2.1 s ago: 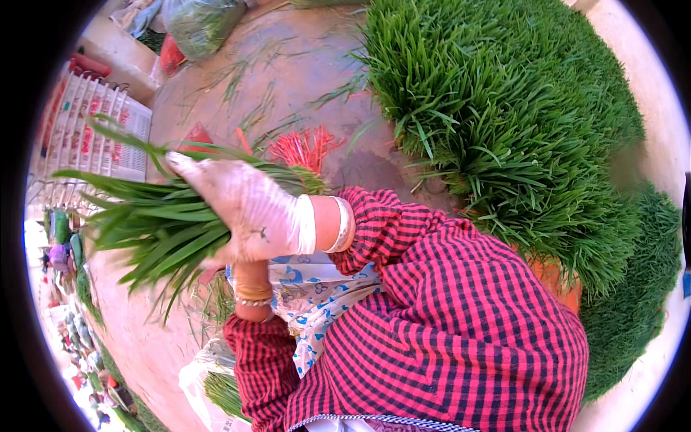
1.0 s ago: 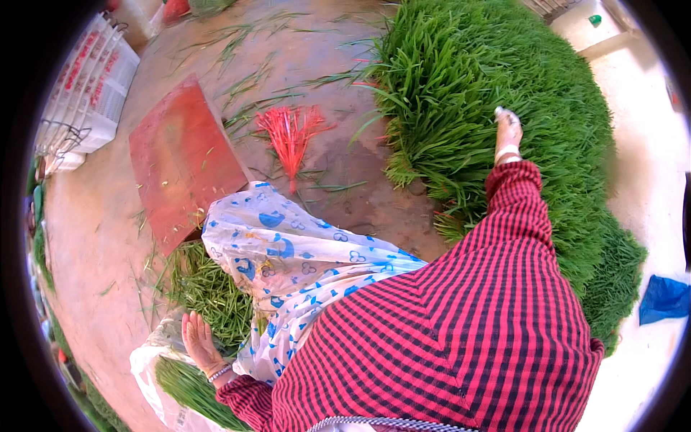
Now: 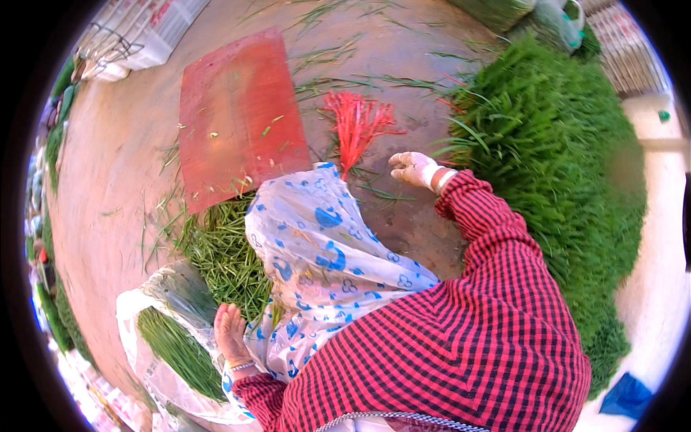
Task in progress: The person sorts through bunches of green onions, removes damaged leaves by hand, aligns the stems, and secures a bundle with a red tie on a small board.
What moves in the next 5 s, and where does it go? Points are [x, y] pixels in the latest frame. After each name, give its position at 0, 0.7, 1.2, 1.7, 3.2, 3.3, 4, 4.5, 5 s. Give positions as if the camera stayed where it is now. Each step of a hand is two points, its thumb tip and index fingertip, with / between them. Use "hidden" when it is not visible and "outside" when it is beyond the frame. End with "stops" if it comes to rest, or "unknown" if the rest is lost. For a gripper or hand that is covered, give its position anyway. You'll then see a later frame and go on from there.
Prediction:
red tie strip: hidden hidden [325, 112] [213, 96] hidden hidden hidden hidden hidden
large translucent plastic bag of green onions: [178, 346] [178, 346] [178, 346] [178, 346] [189, 354] [190, 349] [204, 342] [201, 335] [193, 340]
left hand: [224, 314]/[224, 306] [235, 305]/[230, 298] [314, 119]/[317, 97] [246, 101]/[253, 109] [201, 318]/[178, 328] [202, 319]/[178, 328] [204, 321]/[179, 329] [201, 325]/[177, 332] [158, 307]/[142, 324]
right hand: [394, 173]/[392, 164] [344, 118]/[350, 116] [335, 136]/[332, 134] [349, 161]/[343, 162] [156, 306]/[145, 297] [161, 322]/[152, 309] [156, 292]/[151, 282] [151, 289]/[149, 280] [137, 311]/[133, 296]

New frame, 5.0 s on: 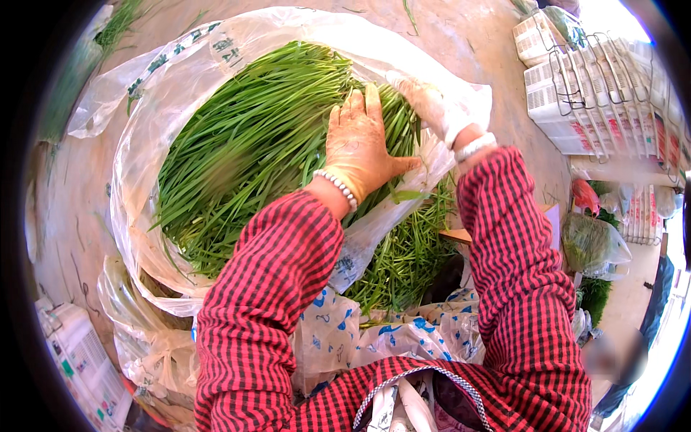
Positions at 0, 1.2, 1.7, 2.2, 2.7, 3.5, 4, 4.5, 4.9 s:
loose bunch of green onions: [367, 162] [289, 167] [143, 298] outside [473, 291] [445, 208] [442, 210] [458, 164] [461, 218]
large translucent plastic bag of green onions: [283, 157] [243, 136] stops
left hand: [406, 153]/[363, 85] [281, 130]/[277, 105] unknown
right hand: [384, 83]/[392, 72] [329, 120]/[317, 92] [338, 134]/[338, 115] outside/[651, 371] [458, 316]/[496, 248] [459, 229]/[478, 209] [457, 241]/[479, 219] [489, 207]/[494, 196] [485, 261]/[493, 249]

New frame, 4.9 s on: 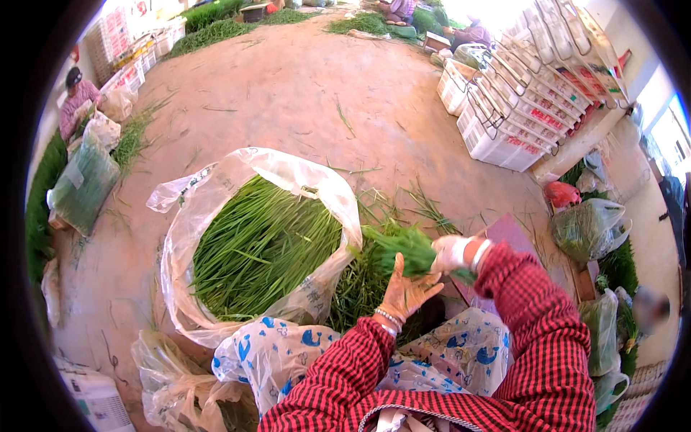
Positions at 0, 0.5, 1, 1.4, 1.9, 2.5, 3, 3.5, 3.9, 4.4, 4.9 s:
loose bunch of green onions: [402, 251] [404, 310] [392, 328] [331, 369] [301, 367] [315, 365] [296, 361] [304, 371] [307, 361] [309, 364] [302, 369]
left hand: [396, 255]/[423, 263] [415, 312]/[420, 310] [374, 387]/[377, 366] [325, 431]/[322, 406] [311, 428]/[308, 410] [319, 425]/[311, 405] [303, 426]/[295, 410] outside/[291, 412] outside/[294, 409] outside/[290, 398] outside/[292, 414]
right hand: [432, 270]/[438, 261] [438, 325]/[419, 319] [460, 261]/[443, 246] [421, 260]/[412, 254] [414, 325]/[421, 276] [374, 285]/[367, 283] [416, 303]/[419, 275] [409, 298]/[408, 289] [373, 343]/[367, 329] [385, 343]/[374, 313] [421, 298]/[404, 287]

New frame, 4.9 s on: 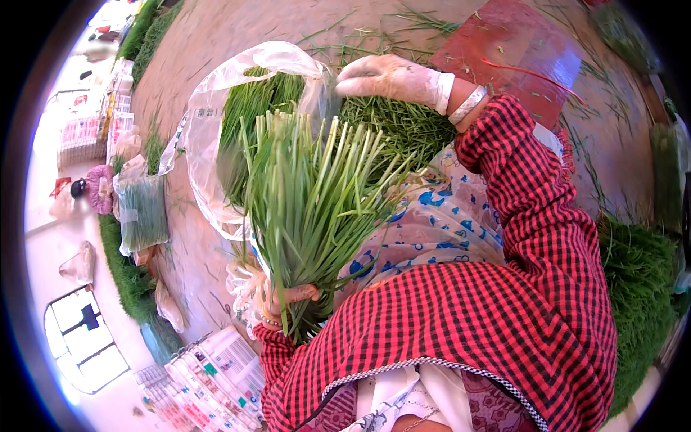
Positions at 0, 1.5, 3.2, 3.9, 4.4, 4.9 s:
loose bunch of green onions: [302, 216] [290, 207] [268, 214] [269, 215] [271, 204] [265, 209]
left hand: [313, 290]/[307, 265] [296, 271]/[303, 258] [284, 279]/[284, 246] [285, 277]/[284, 248] [275, 265]/[297, 245] [265, 270]/[297, 265]
right hand: [345, 96]/[342, 94] [373, 99]/[379, 89] [420, 110]/[421, 93] [394, 117]/[403, 115] [314, 207]/[305, 198] [379, 127]/[381, 99]

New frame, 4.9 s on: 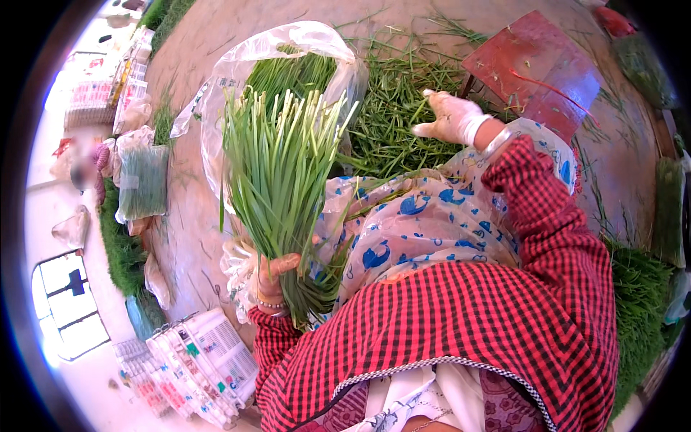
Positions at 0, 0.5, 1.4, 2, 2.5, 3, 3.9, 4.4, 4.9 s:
loose bunch of green onions: [281, 184] [288, 179] [302, 188] [309, 185] [310, 188] [315, 193] [300, 184] [315, 173] [324, 175]
left hand: [272, 248]/[305, 247] [297, 260]/[300, 229] [310, 267]/[306, 229] [307, 272]/[303, 232] [311, 273]/[309, 233] [314, 271]/[310, 230] [306, 263]/[293, 232] [316, 241]/[310, 215] [315, 240]/[308, 217]
right hand: [412, 117]/[415, 92] [381, 125]/[374, 135] [406, 110]/[391, 103] [457, 69]/[451, 71] [390, 140]/[381, 139] [404, 147]/[398, 146] [423, 117]/[424, 122] [369, 152]/[356, 148] [381, 123]/[376, 113]

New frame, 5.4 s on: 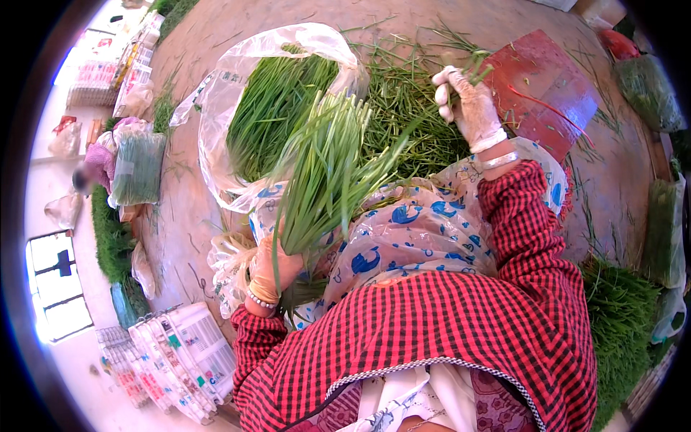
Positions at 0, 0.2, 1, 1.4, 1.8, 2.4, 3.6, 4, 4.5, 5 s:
loose bunch of green onions: [318, 184] [323, 186] [343, 191] [324, 184] [326, 183] [321, 189] [340, 216] [353, 217] [329, 191] [335, 191]
left hand: [305, 248]/[308, 225] [306, 245]/[308, 223] [309, 240]/[306, 204] [280, 231]/[282, 197] [284, 231]/[288, 192] [272, 231]/[276, 198] [280, 238]/[289, 214] [291, 239]/[298, 212] [284, 232]/[275, 204] [285, 236]/[280, 206]
right hand: [439, 76]/[431, 86] [390, 138]/[387, 84] [406, 84]/[398, 81] [402, 131]/[401, 101] [369, 151]/[380, 115] [437, 108]/[445, 94] [367, 144]/[373, 148] [409, 131]/[413, 144] [388, 161]/[383, 146] [458, 119]/[459, 104]

